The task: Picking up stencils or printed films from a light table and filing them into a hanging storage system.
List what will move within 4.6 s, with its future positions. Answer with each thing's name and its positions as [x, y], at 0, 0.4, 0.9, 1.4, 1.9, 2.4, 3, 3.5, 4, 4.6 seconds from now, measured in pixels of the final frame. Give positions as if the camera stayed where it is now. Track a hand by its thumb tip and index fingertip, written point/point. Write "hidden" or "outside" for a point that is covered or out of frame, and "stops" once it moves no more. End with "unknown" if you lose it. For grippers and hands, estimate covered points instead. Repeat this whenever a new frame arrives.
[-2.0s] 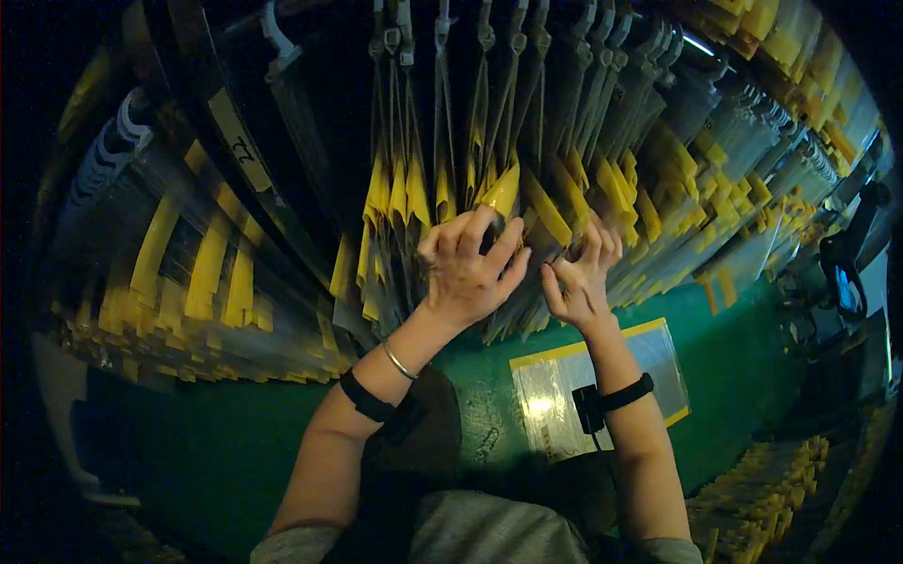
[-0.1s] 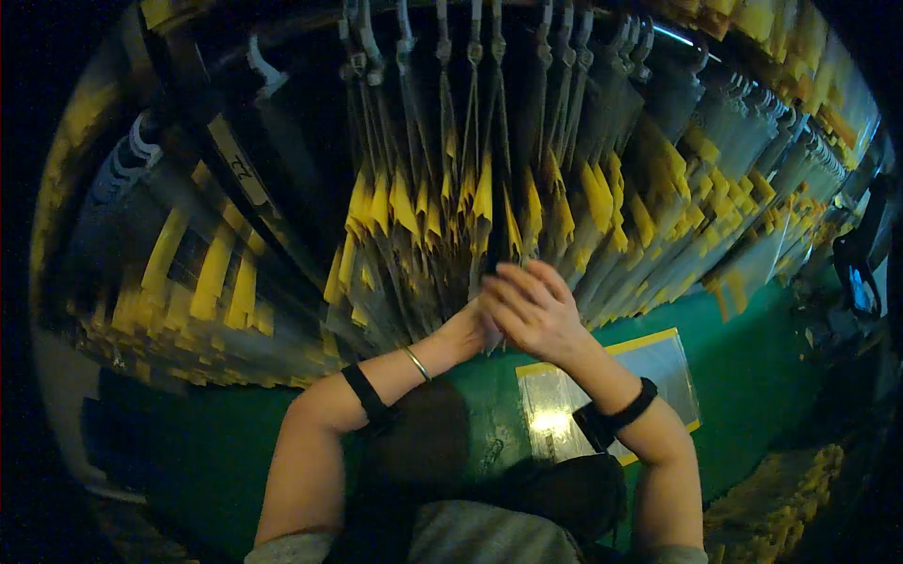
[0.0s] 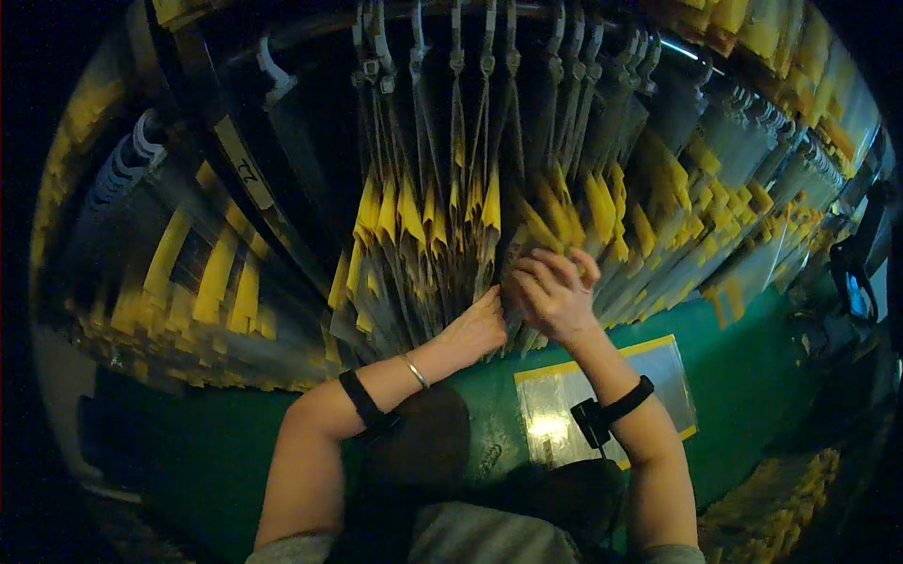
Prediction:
left hand: [488, 324]/[496, 314] [483, 255]/[490, 232] [483, 268]/[484, 244] [492, 329]/[498, 317] [514, 253]/[510, 225] [498, 273]/[510, 259] [490, 292]/[487, 276] [490, 290]/[509, 271] [473, 337]/[470, 334] [455, 325]/[453, 324]
right hand: [522, 295]/[515, 277] [544, 287]/[534, 276] [549, 291]/[530, 274] [540, 298]/[527, 275] [534, 288]/[530, 278] [532, 285]/[528, 279] [541, 290]/[528, 275] [531, 281]/[539, 280] [628, 420]/[639, 415] [563, 479]/[553, 483]

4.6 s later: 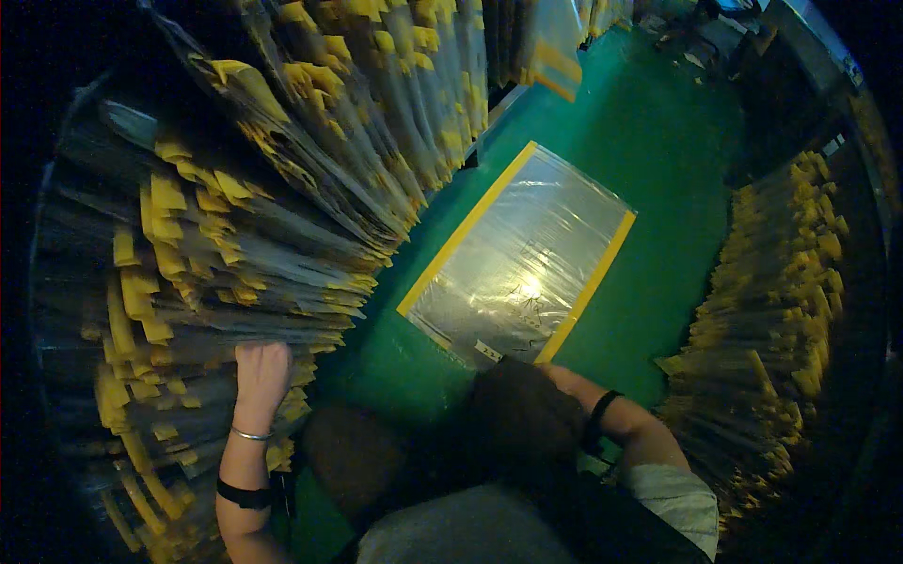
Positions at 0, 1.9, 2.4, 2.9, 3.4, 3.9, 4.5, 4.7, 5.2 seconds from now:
yellow-edged clear film sleeve: [518, 264] [584, 458] outside [440, 555] [498, 148] [410, 145] [450, 302] [400, 228] [343, 232]
left hand: [277, 354]/[276, 355] [319, 327]/[312, 312] [323, 313]/[313, 296] [314, 316]/[306, 299] [323, 306]/[314, 286] [355, 342]/[355, 324] [369, 344]/[387, 332] [334, 316]/[357, 298] [354, 329]/[376, 313]

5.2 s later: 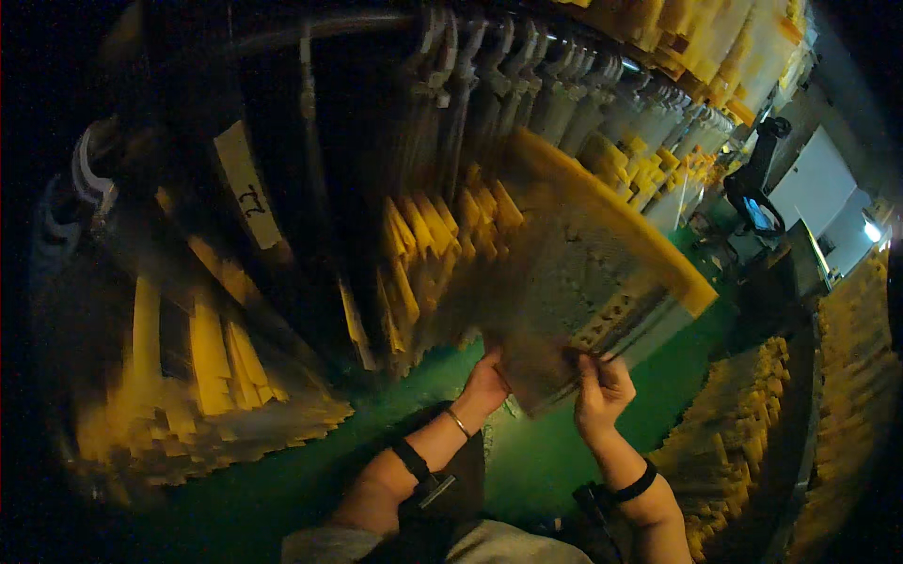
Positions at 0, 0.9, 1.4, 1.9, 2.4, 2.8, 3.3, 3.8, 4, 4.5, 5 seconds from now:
yellow-edged clear film sleeve: [571, 275] [514, 251] [492, 253] hidden hidden hidden hidden hidden hidden hidden hidden
left hand: [497, 340]/[514, 337] [478, 312]/[479, 301] [477, 314]/[471, 316] [533, 354]/[530, 355] [685, 318]/[681, 300] [788, 323]/[776, 306] [859, 316]/[847, 310] unknown
right hand: [583, 358]/[584, 351] [537, 260]/[539, 253] [509, 263]/[504, 247] [541, 292]/[543, 277] [671, 160]/[670, 146] [743, 112]/[733, 94] unknown

